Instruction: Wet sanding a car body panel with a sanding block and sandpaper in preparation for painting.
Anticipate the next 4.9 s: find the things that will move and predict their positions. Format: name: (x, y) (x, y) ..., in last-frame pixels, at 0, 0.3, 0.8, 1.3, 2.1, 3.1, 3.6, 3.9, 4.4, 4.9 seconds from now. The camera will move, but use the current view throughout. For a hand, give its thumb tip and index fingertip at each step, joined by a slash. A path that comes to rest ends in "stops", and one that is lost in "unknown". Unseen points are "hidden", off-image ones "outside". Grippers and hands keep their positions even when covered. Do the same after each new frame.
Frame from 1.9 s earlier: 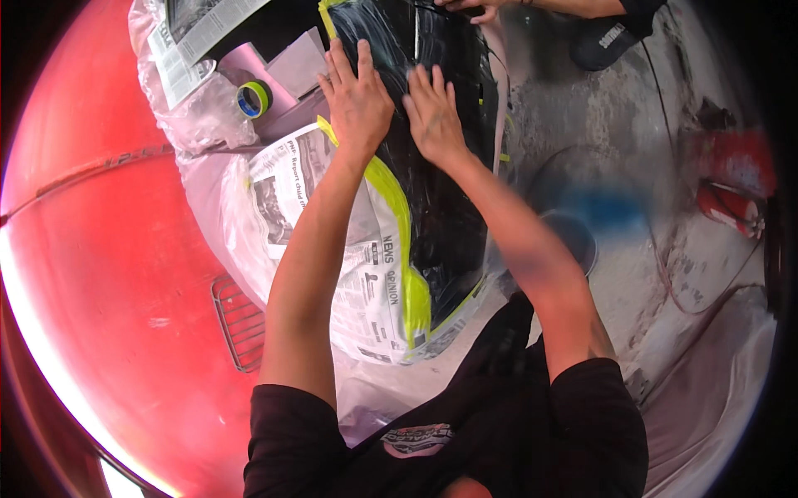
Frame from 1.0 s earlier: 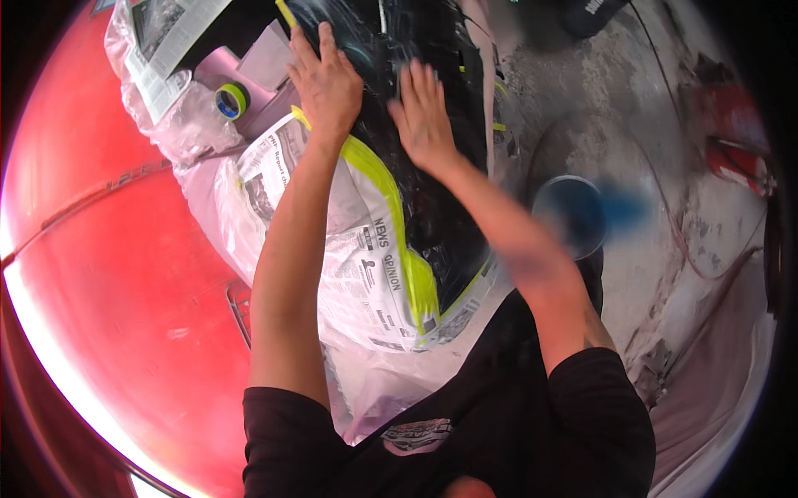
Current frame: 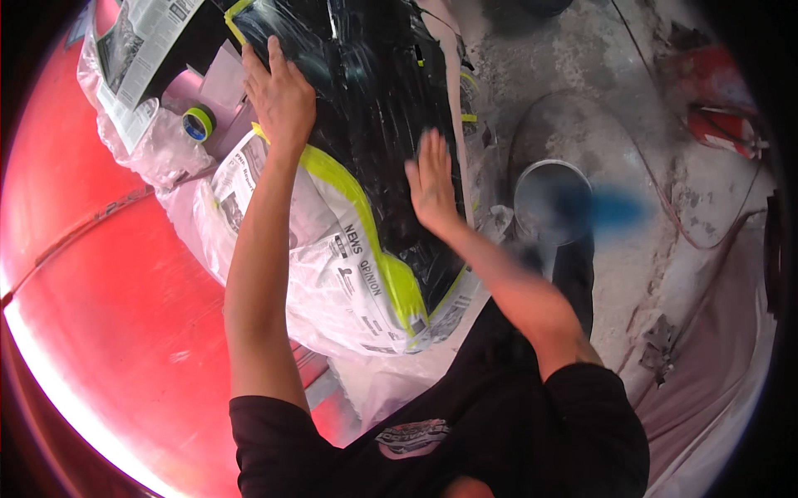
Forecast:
folded gray sandpaper: hidden (439, 62) hidden hidden hidden hidden hidden hidden hidden (389, 22)
right hand: (408, 160)/(428, 129) (415, 92)/(435, 68) (378, 112)/(395, 75) (376, 164)/(383, 126) (381, 92)/(395, 57) (424, 142)/(443, 117) (417, 177)/(436, 146) (421, 104)/(443, 81) (396, 112)/(415, 79) (392, 33)/(389, 25)

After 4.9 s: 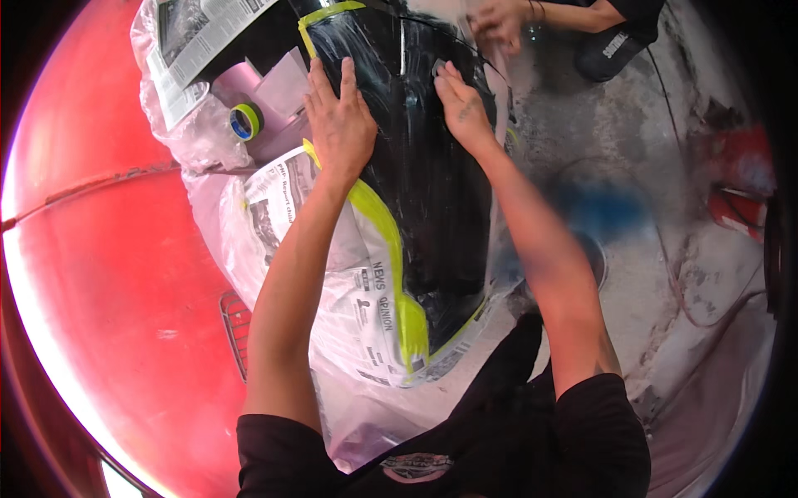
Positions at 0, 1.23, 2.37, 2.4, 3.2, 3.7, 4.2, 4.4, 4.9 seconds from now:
folded gray sandpaper: (440, 70) (451, 163) (451, 198) (455, 190) (424, 154) (441, 239) (448, 233) (486, 135) (460, 173)
left hand: (355, 93)/(344, 61) (349, 95)/(340, 61) (351, 90)/(340, 60) (352, 90)/(342, 59) (350, 90)/(339, 60) (346, 89)/(333, 60) (338, 91)/(327, 59) (365, 83)/(355, 52) (349, 87)/(336, 57)
right hand: (442, 82)/(439, 72) (459, 166)/(470, 146) (457, 207)/(454, 190) (460, 201)/(457, 184) (421, 185)/(433, 152) (433, 246)/(452, 217) (438, 240)/(459, 212) (472, 159)/(490, 140) (446, 201)/(467, 176)

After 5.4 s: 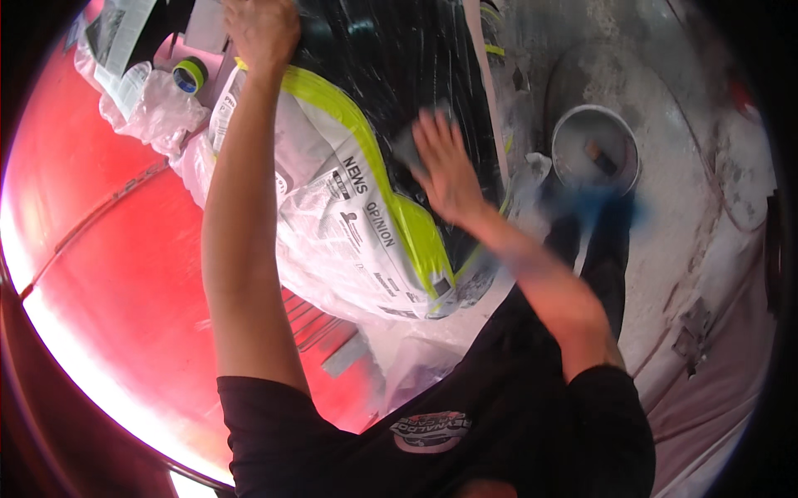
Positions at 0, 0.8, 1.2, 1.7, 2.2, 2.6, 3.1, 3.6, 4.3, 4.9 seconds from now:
folded gray sandpaper: (418, 141) (421, 122) (455, 52) (503, 87) (649, 176) hidden hidden hidden hidden hidden
left hand: outside outside outside outside (640, 249)/(631, 223) (697, 276)/(684, 254) (607, 156)/(602, 155) (598, 153)/(592, 151) (614, 166)/(611, 166) (597, 140)/(594, 140)
right hand: (421, 162)/(425, 119) (426, 151)/(439, 112) (450, 74)/(465, 44) (525, 95)/(510, 77) (648, 173)/(645, 165) (624, 182)/(621, 173) (583, 148)/(579, 145) (572, 143)/(570, 139) (593, 139)/(593, 137) (587, 117)/(585, 115)

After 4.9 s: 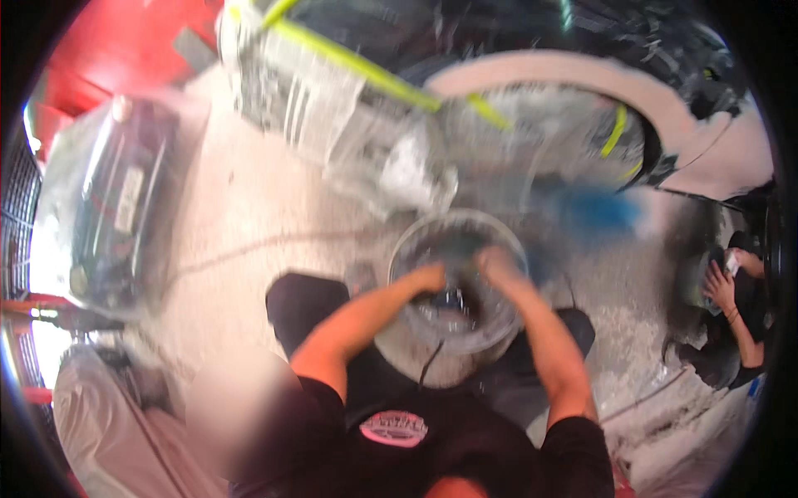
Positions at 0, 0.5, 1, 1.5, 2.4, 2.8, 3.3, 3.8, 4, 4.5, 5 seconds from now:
left hand: (453, 285)/(451, 282) (450, 248)/(439, 258) unknown
right hand: (489, 267)/(490, 266) (469, 258)/(466, 255) (465, 261)/(463, 254) (464, 260)/(460, 253) (468, 265)/(463, 258) (467, 263)/(460, 258) (465, 261)/(459, 257) (465, 263)/(459, 259) (467, 264)/(459, 260) (468, 263)/(462, 259) (467, 257)/(465, 252)

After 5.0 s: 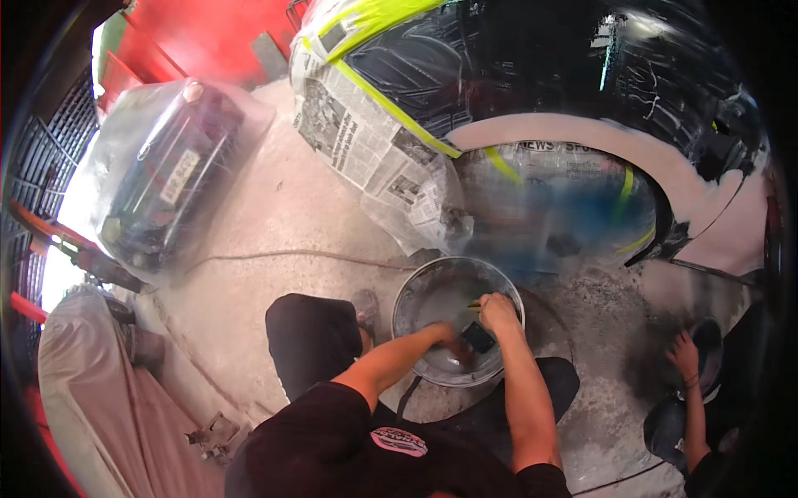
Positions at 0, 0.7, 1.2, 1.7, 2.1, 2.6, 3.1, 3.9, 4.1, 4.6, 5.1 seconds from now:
left hand: (443, 339)/(440, 339) (521, 0)/outside (422, 70)/(403, 30) (435, 70)/(405, 33) (404, 58)/(358, 48) (408, 64)/(376, 38) (429, 85)/(378, 61) (539, 205)/(543, 162) (475, 309)/(470, 307) (468, 308)/(455, 310) (427, 46)/(435, 22)

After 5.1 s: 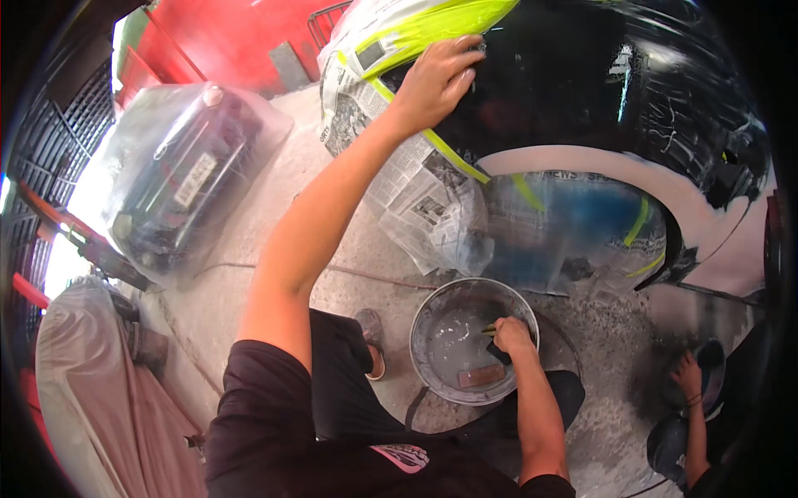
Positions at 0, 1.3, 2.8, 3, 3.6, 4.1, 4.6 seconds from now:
left hand: (469, 73)/(477, 51) (517, 224)/(493, 176) (463, 342)/(456, 342) (470, 339)/(462, 341) (647, 69)/(640, 22) (681, 89)/(686, 41) (708, 123)/(713, 72)

